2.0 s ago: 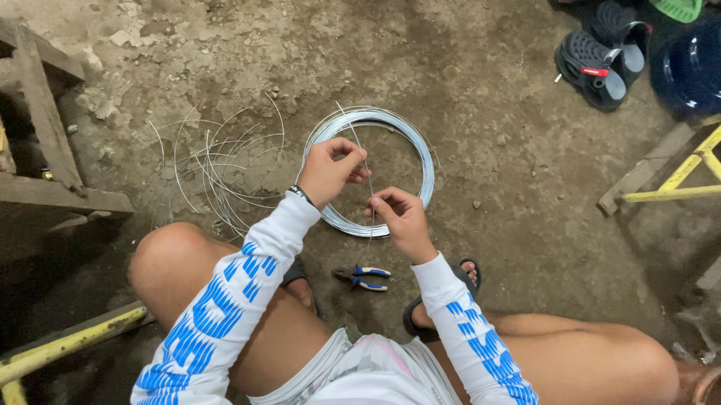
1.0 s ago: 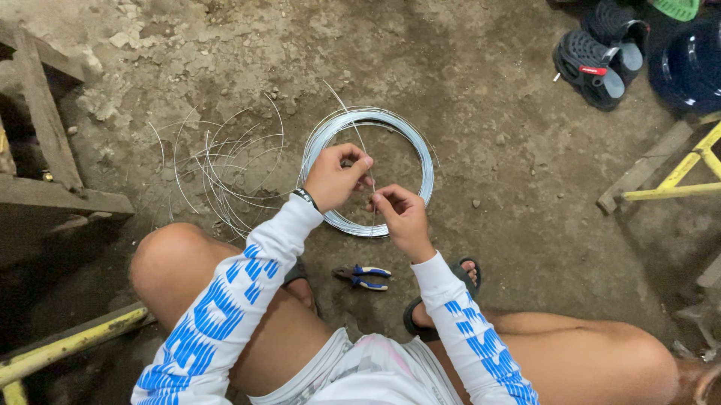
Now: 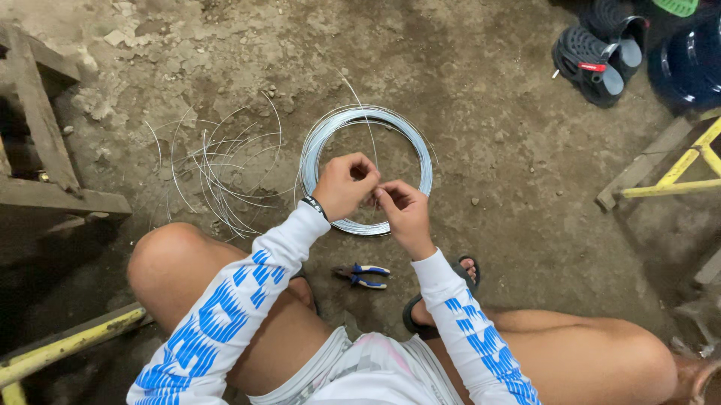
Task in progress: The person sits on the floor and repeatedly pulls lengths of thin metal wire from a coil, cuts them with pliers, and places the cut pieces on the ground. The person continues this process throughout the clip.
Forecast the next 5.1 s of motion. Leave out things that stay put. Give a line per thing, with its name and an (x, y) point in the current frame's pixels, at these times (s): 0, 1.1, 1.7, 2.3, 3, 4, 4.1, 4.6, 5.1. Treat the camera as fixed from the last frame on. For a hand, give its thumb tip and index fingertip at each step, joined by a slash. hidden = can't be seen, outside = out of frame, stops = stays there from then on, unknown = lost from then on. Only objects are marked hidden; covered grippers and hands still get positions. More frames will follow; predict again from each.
thin curved wire piece: (370, 129) (348, 121) (331, 113) (408, 145) (420, 151) (428, 167) (393, 206) (387, 201) (384, 209)
left hand: (375, 175)/(372, 178) (357, 150)/(356, 154) (341, 132)/(342, 137) (379, 178)/(374, 182) (385, 190)/(382, 193) (386, 206)/(382, 203) (387, 208)/(381, 206) (405, 283)/(381, 271) (380, 262)/(347, 297)
right hand: (379, 192)/(375, 191) (363, 204)/(360, 204) (360, 206)/(357, 206) (385, 188)/(380, 188) (396, 187)/(389, 184) (397, 208)/(395, 199) (396, 209)/(395, 202) (387, 205)/(389, 203) (386, 210)/(386, 207)

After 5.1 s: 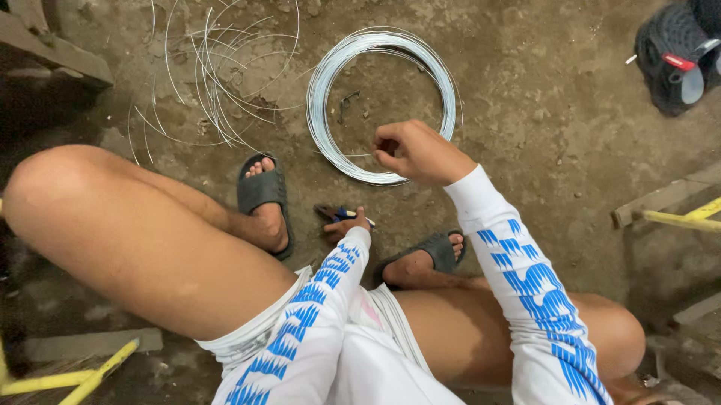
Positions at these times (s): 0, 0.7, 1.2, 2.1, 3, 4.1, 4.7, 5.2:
blue and white handled pliers: (340, 215) (378, 216) (319, 195) (323, 194) (323, 195) (323, 194) (324, 192) (344, 192)
thin curved wire piece: (377, 154) (382, 149) (366, 160) (350, 175) (346, 179) (343, 182) (341, 183) (429, 191)
thin curved wire piece: (347, 155) (342, 165) (333, 205) (279, 204) (279, 214) (275, 215) (270, 215) (289, 198)
left hand: (363, 207)/(318, 230) (376, 241)/(375, 224) (316, 222)/(326, 188) (320, 224)/(333, 189) (320, 220)/(335, 197) (318, 220)/(328, 198) (320, 217)/(329, 197) (343, 215)/(348, 188)
right hand: (379, 156)/(381, 152) (383, 152)/(387, 150) (363, 165)/(367, 163) (348, 180)/(351, 178) (345, 186)/(349, 182) (343, 186)/(345, 183) (341, 186)/(343, 181) (359, 184)/(362, 179)

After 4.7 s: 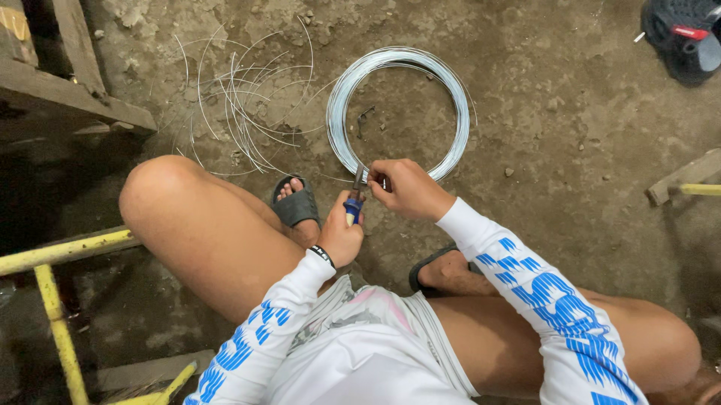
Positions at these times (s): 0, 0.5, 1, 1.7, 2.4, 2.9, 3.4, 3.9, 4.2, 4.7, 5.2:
blue and white handled pliers: (355, 199) (372, 198) (395, 210) (390, 227) (385, 241) stops
thin curved wire piece: (371, 183) (451, 182) (437, 143) (466, 117) (467, 132) (472, 103) (480, 125) (508, 106) (504, 103) (664, 55) hidden
thin curved wire piece: (333, 178) (341, 175) (445, 226) stops
thin curved wire piece: hidden hidden (437, 143) (466, 117) (467, 132) (472, 106) (477, 124) (505, 105) (501, 102) (438, 98) outside
left hand: (354, 221)/(360, 202) (374, 218)/(376, 193) (395, 228)/(393, 205) (423, 198)/(418, 184) (437, 143)/(441, 126) (457, 147)/(459, 137) (475, 124)/(475, 121) (507, 105)/(502, 105) (505, 97)/(501, 99) (434, 57)/(435, 61) outside
right hand: (371, 186)/(373, 182) (386, 184)/(389, 179) (439, 147)/(439, 151) (469, 120)/(465, 120) (476, 137)/(476, 133) (464, 153)/(470, 147) (478, 135)/(481, 130) (506, 114)/(504, 111) (504, 110)/(502, 107) (702, 52)/(697, 51) outside

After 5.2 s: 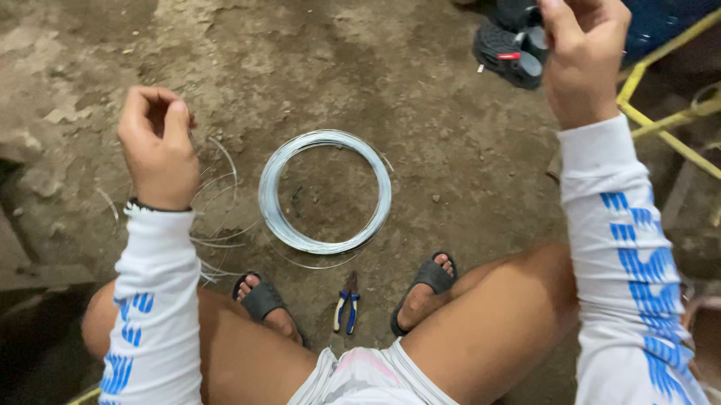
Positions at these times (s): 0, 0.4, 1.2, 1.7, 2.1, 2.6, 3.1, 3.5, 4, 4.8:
thin curved wire piece: hidden hidden hidden (338, 146) (390, 69) (424, 69) (394, 101) (358, 119) (298, 83) (233, 68)
thin curved wire piece: (196, 137) (69, 169) (122, 213) hidden hidden hidden hidden hidden hidden hidden
left hand: (178, 102)/(179, 109) (47, 151)/(44, 152) (118, 224)/(124, 218) (145, 218)/(145, 215) (216, 196)/(211, 186) (239, 184)/(232, 175) (311, 158)/(309, 132) (347, 129)/(350, 128) (305, 92)/(311, 90) (252, 83)/(262, 84)
right hand: (545, 5)/(544, 23) (450, 112)/(456, 118) (467, 119)/(473, 126) (454, 101)/(460, 108) (498, 63)/(495, 63) (497, 57)/(495, 59) (405, 95)/(401, 97) (363, 90)/(365, 80) (334, 144)/(341, 146) (340, 185)/(346, 178)

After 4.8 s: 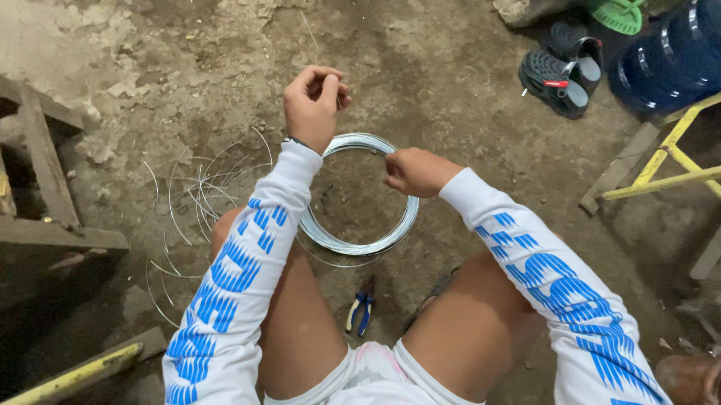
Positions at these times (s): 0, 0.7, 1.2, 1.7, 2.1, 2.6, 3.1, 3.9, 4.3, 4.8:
thin curved wire piece: (318, 56) (278, 86) (258, 93) (276, 88) (279, 85) (277, 106) (310, 167) (308, 161) stops
thin curved wire piece: (336, 266) (336, 266) (336, 266) (324, 253) (298, 212) (319, 167) stops
left hand: (331, 72)/(340, 75) (275, 91)/(283, 94) (250, 90)/(257, 94) (279, 97)/(284, 101) (280, 97)/(286, 99) (286, 127)/(290, 129) (316, 174)/(319, 173) (312, 163)/(316, 166) stops
right hand: (389, 182)/(395, 176) (349, 267)/(345, 256) (346, 273)/(336, 256) (333, 258)/(331, 251) (320, 243)/(322, 237) (331, 185)/(333, 187) (331, 180)/(331, 181) (335, 186)/(335, 183) (340, 178)/(338, 171) (333, 179)/(333, 175)

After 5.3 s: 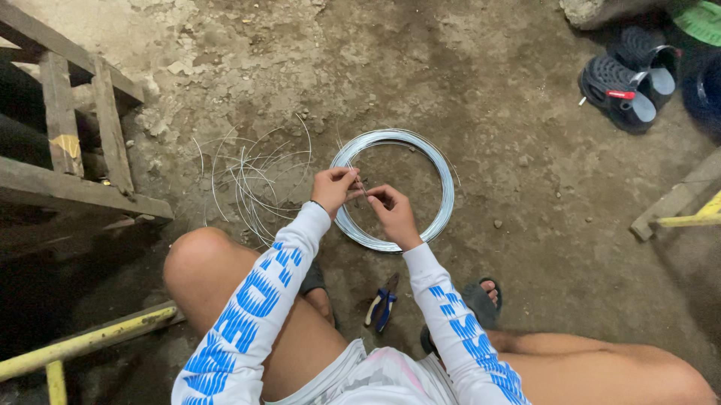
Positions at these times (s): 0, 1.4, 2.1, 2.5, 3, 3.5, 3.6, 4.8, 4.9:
thin curved wire piece: (354, 169) (382, 153) (388, 152) (385, 152) (376, 159) (374, 164) (370, 162) (366, 164) (365, 165)
thin curved wire piece: (362, 186) (390, 167) (392, 162) (381, 167) (378, 167) (377, 170) (374, 168) stops
left hand: (354, 172)/(359, 172) (378, 159)/(386, 164) (400, 209)/(399, 205) (400, 210)/(398, 208) (384, 185)/(387, 181) (382, 184)/(386, 181) (380, 182)/(384, 180) (377, 181)/(378, 178) (375, 181)/(377, 177)
right hand: (369, 199)/(367, 197) (398, 192)/(396, 194) (400, 176)/(397, 175) (399, 178)/(398, 179) (394, 185)/(393, 182) (392, 187)/(394, 183) (393, 189)/(394, 184) (395, 200)/(392, 194) (394, 200)/(390, 194)

